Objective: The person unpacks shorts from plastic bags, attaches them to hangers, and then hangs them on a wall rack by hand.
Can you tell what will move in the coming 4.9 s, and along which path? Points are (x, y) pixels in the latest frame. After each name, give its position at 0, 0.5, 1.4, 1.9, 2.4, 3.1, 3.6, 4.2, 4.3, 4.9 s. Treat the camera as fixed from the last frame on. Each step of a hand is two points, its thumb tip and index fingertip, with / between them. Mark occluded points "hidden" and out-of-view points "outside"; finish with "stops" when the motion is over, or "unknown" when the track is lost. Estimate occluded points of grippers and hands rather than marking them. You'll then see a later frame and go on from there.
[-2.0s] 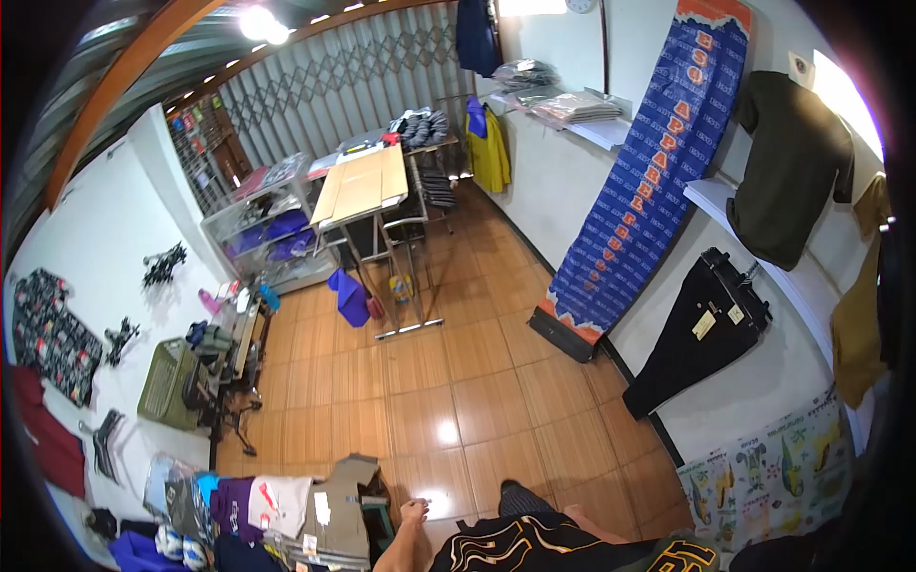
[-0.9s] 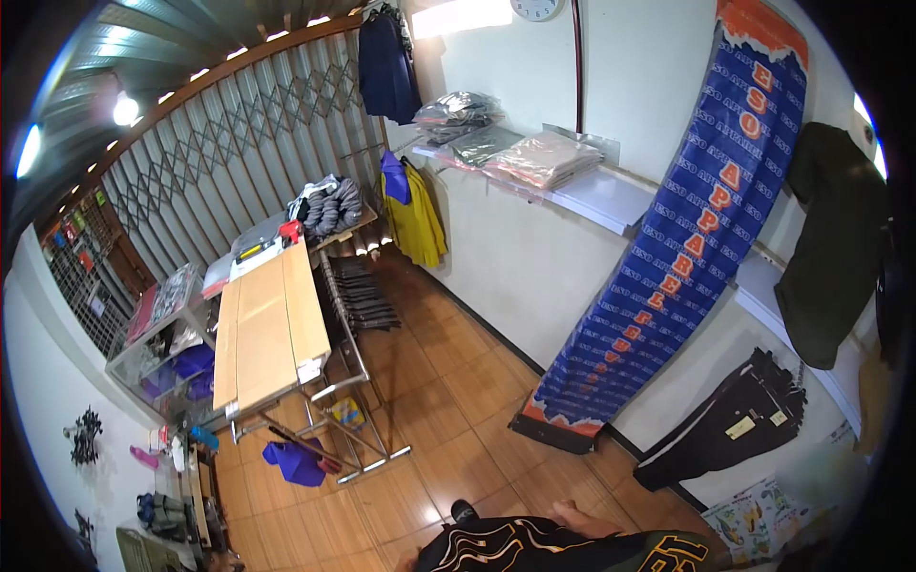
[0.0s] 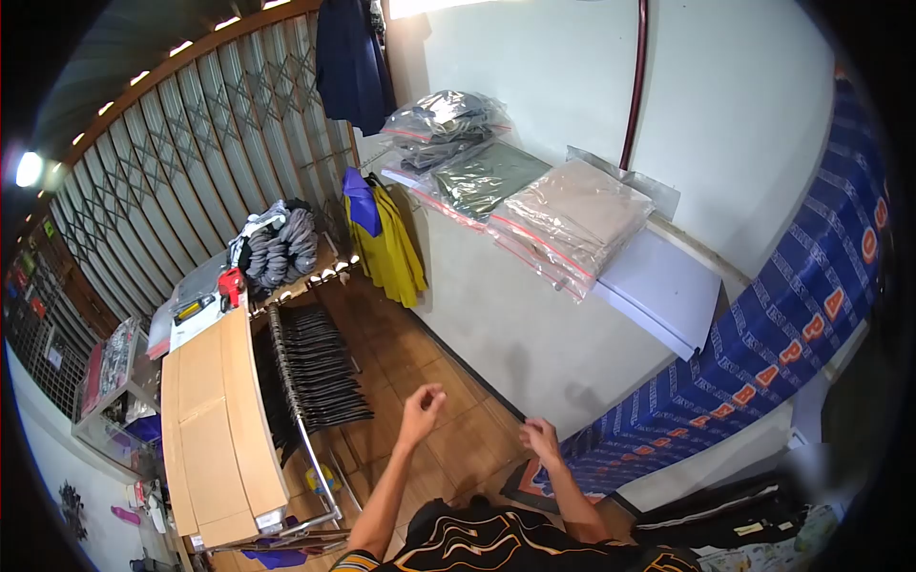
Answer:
green cargo shorts: (484, 179) (484, 179) (484, 168) (449, 191) (408, 312) (268, 504) (231, 532) (202, 474) (198, 466) (184, 433)
clear plastic zip bag: (479, 183) (479, 183) (482, 173) (448, 198) (409, 319) (278, 506) (243, 534) (213, 479) (209, 471) (195, 440)
left hand: (443, 394)/(441, 388) (444, 226)/(444, 217) (453, 172)/(447, 160) (415, 180)/(416, 180) (377, 325)/(369, 309) (254, 528)/(246, 519) outside/(218, 555) (202, 519)/(185, 501) (198, 509)/(181, 491) (189, 476)/(174, 464)
right hand: (525, 426)/(525, 422) (495, 255)/(497, 245) (477, 184)/(498, 177) (465, 219)/(485, 206) (440, 340)/(452, 309) (310, 510)/(297, 469) (270, 537)/(271, 504) (243, 483)/(244, 456) (238, 475)/(239, 449) (229, 467)/(239, 462)

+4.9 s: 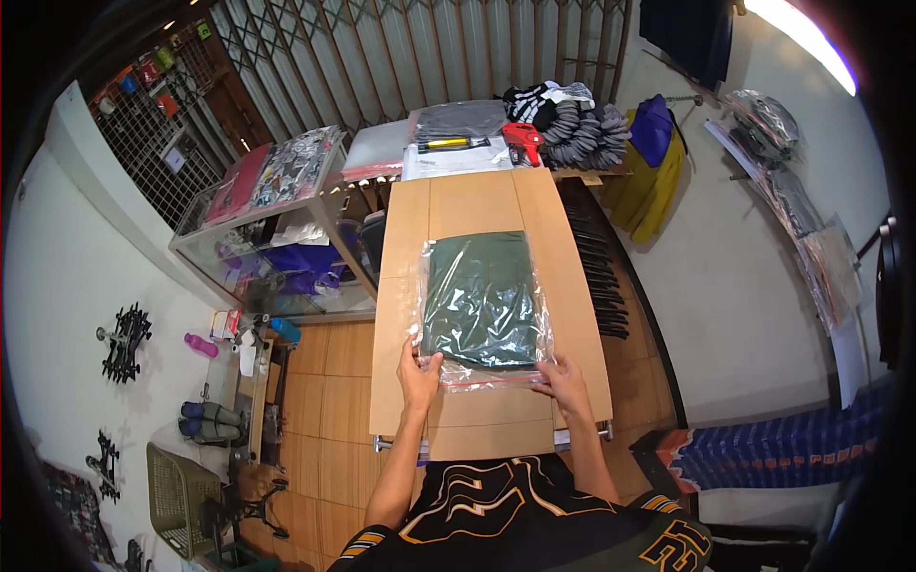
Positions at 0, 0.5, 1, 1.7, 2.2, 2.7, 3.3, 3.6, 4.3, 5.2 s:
left hand: (440, 355)/(415, 333) (482, 371)/(466, 347) (532, 378)/(534, 363) (535, 372)/(536, 367) (538, 369)/(535, 366) (527, 374)/(528, 368) (500, 366)/(497, 355) (483, 391)/(480, 379) (466, 386)/(463, 377) (437, 300)/(434, 292)
right hand: (542, 362)/(544, 355) (544, 378)/(538, 380) (540, 376)/(537, 378) (542, 376)/(537, 378) (546, 372)/(541, 375) (539, 376)/(535, 384) (530, 382)/(531, 385) (522, 384)/(535, 375) stops

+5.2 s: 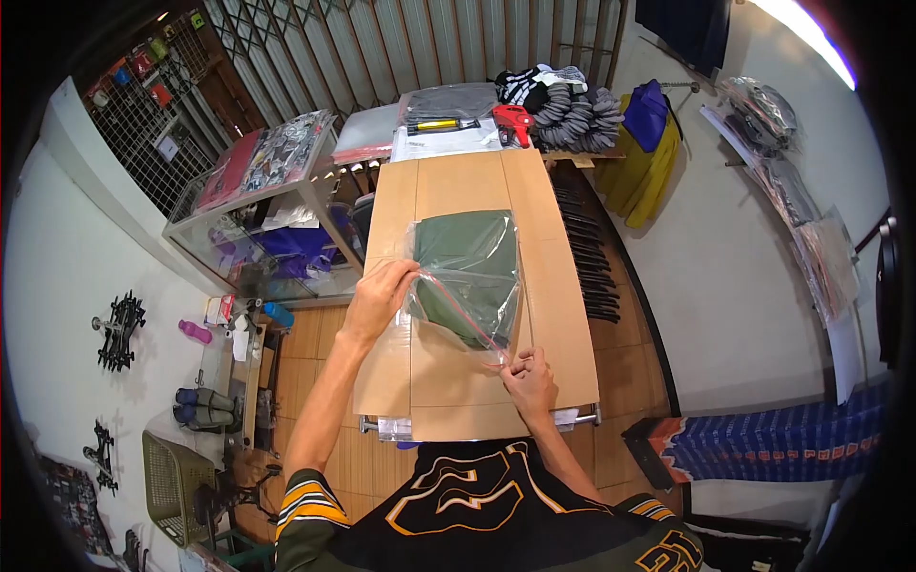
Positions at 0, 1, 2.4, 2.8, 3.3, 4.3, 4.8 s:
green cargo shorts: (465, 279) (467, 273) (472, 328) (473, 331) (497, 330) stops
clear plastic zip bag: (462, 290) (470, 289) (463, 272) (443, 200) (191, 313) (174, 382) (195, 281)
left hand: (416, 275)/(412, 266) (442, 255)/(423, 232) (407, 184)/(406, 187) (377, 100)/(377, 103) (168, 293)/(170, 293) (173, 360)/(182, 359) (205, 276)/(211, 275)
right hand: (508, 367)/(524, 357) (472, 342)/(471, 329) (466, 403)/(472, 369) (465, 405)/(470, 370) (388, 386)/(411, 354) (266, 338)/(268, 340) (286, 259)/(289, 260)

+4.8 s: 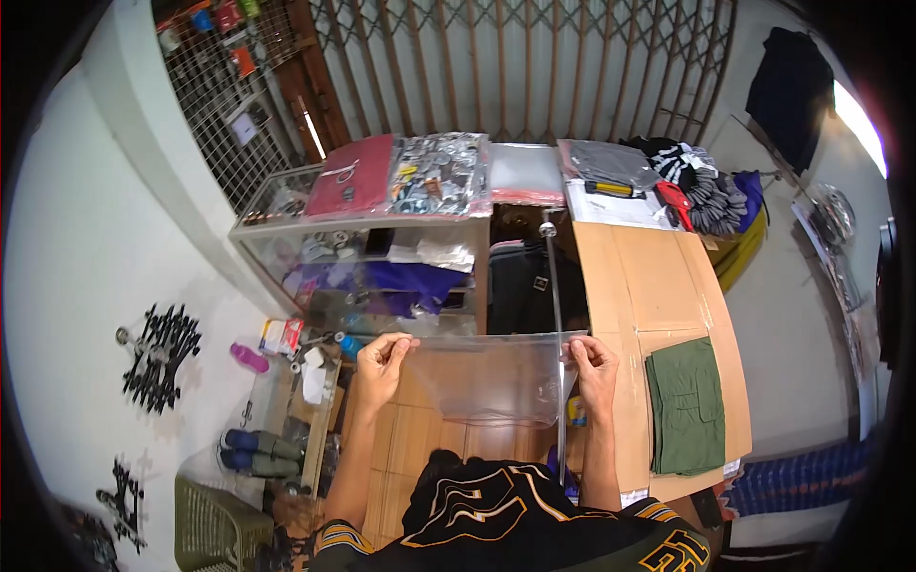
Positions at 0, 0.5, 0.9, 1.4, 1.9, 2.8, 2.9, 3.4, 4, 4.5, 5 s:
clear plastic zip bag: (491, 376) (525, 278) (532, 209) (531, 176) (525, 170) (522, 168) (522, 164) (523, 172) stops
left hand: (405, 340)/(412, 338) (462, 207)/(468, 208) (489, 142)/(493, 145) (502, 111)/(504, 114) (492, 120)/(492, 123) (515, 130)/(512, 124) (517, 132)/(516, 125) (475, 148)/(482, 142) (446, 299)/(450, 294) (539, 401)/(551, 386) (575, 561)/(592, 551)
right hand: (577, 341)/(570, 340) (601, 252)/(598, 253) (599, 185)/(597, 187) (586, 124)/(585, 129) (562, 117)/(567, 116) (506, 182)/(521, 171) (512, 179)/(528, 170) (513, 203)/(529, 196) (519, 359)/(518, 358) (512, 500)/(515, 492) outside

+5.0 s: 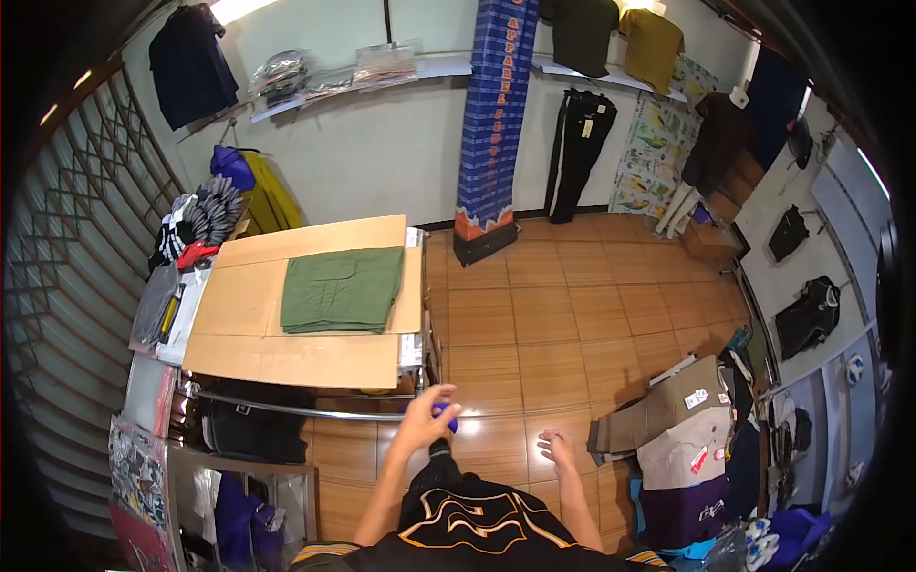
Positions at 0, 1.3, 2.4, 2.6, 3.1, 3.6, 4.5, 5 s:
green cargo shorts: (341, 290) (337, 293) (335, 296) (334, 302) (310, 298) (308, 297) (321, 269) (339, 265)
left hand: (459, 409)/(453, 391) (392, 278)/(376, 296) (403, 267)/(376, 283) (382, 278)/(358, 300) (312, 319)/(294, 323) (276, 331)/(253, 344) (356, 297)/(351, 300) (354, 281)/(339, 288)
right hand: (547, 434)/(544, 431) (430, 238)/(427, 238) (320, 269)/(311, 269) (320, 276)/(310, 274) (338, 275)/(327, 261) (340, 279)/(324, 261) (363, 199)/(361, 225) (371, 221)/(369, 213)

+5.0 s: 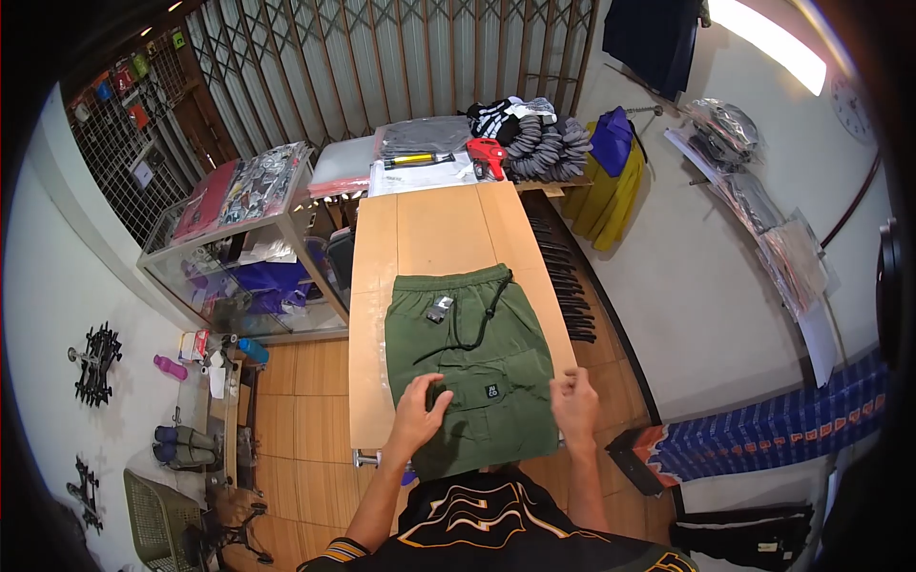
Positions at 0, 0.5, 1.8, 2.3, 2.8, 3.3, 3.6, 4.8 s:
green cargo shorts: (469, 366) (469, 369) (445, 367) stops
black clip hanger: (93, 495) (93, 495) (93, 495) (93, 495) (93, 495) (93, 495) (93, 495) (146, 524)
right hand: (554, 383)/(568, 375) (490, 405)/(508, 373) (394, 517)/(395, 508) (357, 527)/(364, 524) (243, 504)/(251, 508) (126, 496)/(133, 501) (102, 475)/(107, 472) (156, 496)/(160, 494)

